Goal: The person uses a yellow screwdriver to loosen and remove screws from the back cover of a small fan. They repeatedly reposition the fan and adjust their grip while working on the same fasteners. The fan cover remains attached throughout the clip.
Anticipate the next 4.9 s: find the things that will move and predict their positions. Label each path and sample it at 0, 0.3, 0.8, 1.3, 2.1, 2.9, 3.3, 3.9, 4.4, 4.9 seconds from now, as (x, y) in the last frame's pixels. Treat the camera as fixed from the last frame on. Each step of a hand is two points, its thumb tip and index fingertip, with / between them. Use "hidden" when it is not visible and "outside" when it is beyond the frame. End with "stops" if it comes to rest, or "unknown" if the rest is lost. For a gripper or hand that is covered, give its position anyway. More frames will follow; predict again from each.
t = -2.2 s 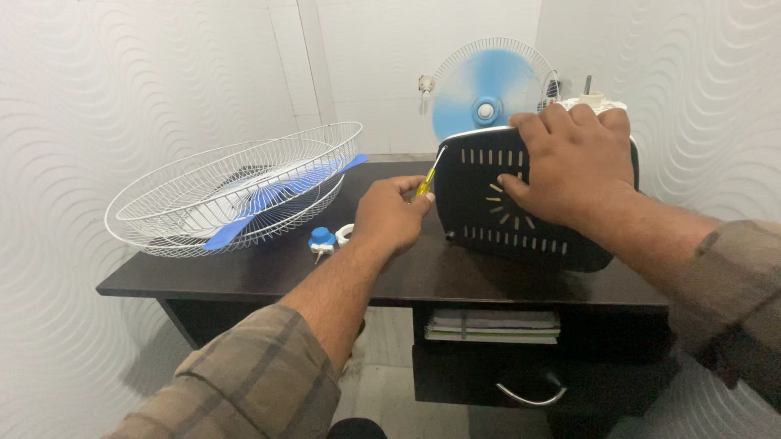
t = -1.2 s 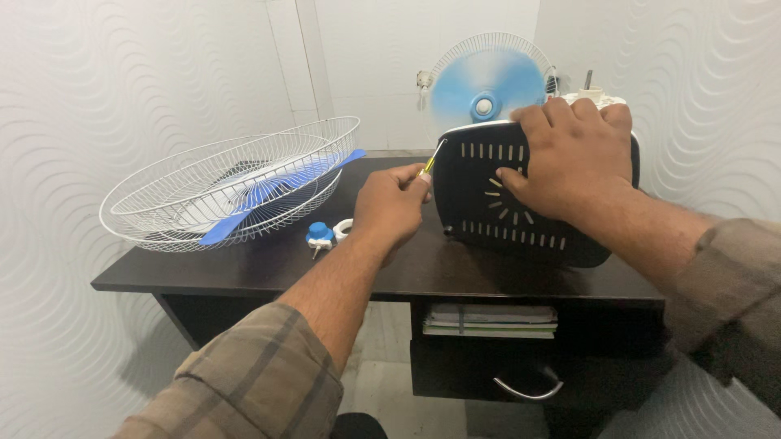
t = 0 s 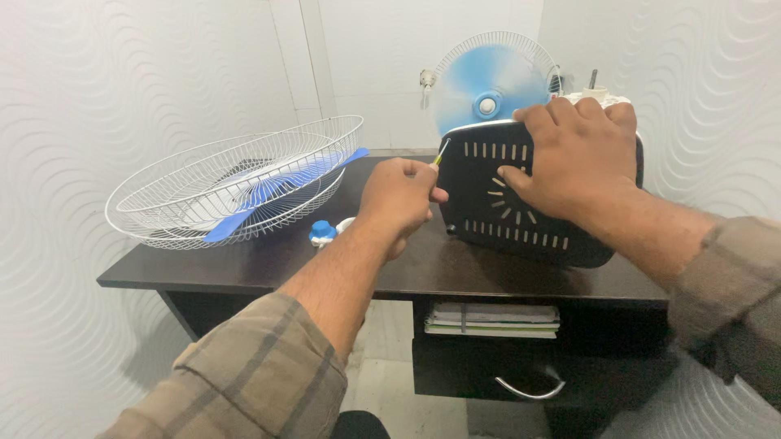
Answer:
yellow screwdriver: (437, 161) (430, 170) (437, 162) (435, 167) (431, 155) (428, 156) (431, 149) (427, 153) (424, 149) (419, 145)
left hand: (434, 168)/(440, 177) (420, 160)/(435, 169) (430, 168)/(437, 186) (444, 168)/(441, 179) (428, 168)/(430, 176) (423, 161)/(420, 176) (424, 152)/(419, 178) (425, 152)/(426, 180) (420, 158)/(411, 178) (415, 151)/(406, 173)
right hand: (506, 177)/(529, 122) (502, 179)/(528, 124) (503, 182)/(529, 124) (504, 183)/(527, 122) (511, 185)/(525, 107) (545, 146)/(533, 117) (560, 132)/(554, 116) (560, 139)/(554, 119) stops

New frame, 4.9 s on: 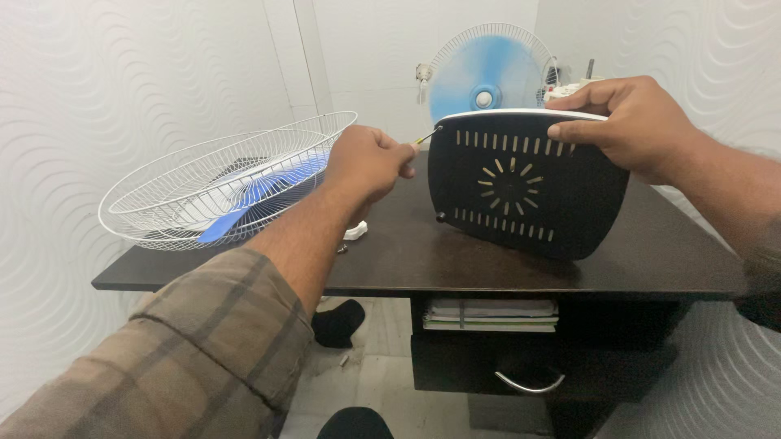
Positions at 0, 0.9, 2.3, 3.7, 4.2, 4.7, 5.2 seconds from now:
yellow screwdriver: (417, 143) (423, 144) (417, 111) (403, 106) (393, 153) (368, 187) (321, 208)
white fan body with black vented base cover: (527, 180) (528, 181) (528, 180) (525, 183) (517, 181) stops
left hand: (414, 149)/(406, 171) (423, 147)/(408, 159) (441, 140)/(424, 133) (424, 121)/(428, 135) (410, 165)/(416, 176) (387, 195)/(383, 214) (333, 220)/(327, 223)
right hand: (557, 135)/(552, 115) (556, 136)/(552, 116) (557, 135)/(551, 115) (555, 137)/(551, 115) (547, 148)/(551, 106) (545, 150)/(559, 100) (474, 223)/(475, 194)

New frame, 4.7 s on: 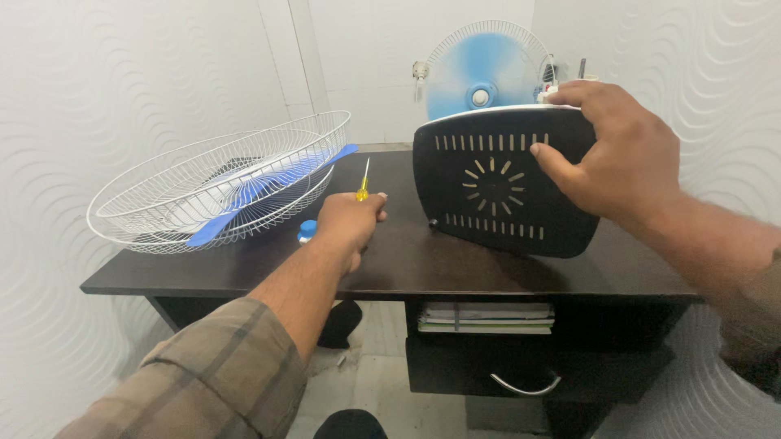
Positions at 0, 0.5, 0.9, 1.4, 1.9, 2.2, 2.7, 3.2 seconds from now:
yellow screwdriver: (364, 188) (316, 209) (326, 243) (327, 248) (327, 245) (326, 240) (385, 206) (408, 225)
left hand: (383, 195)/(379, 215) (328, 221)/(322, 224) (333, 251)/(324, 245) (333, 257)/(318, 260) (334, 259)/(319, 255) (333, 251)/(321, 244) (394, 216)/(387, 225) (416, 235)/(406, 230)
right hand: (542, 150)/(556, 99) (471, 224)/(472, 195) (458, 275)/(448, 268) (456, 273)/(450, 266) (456, 272)/(451, 264) (458, 271)/(454, 263) (501, 237)/(501, 215) (548, 211)/(581, 168)

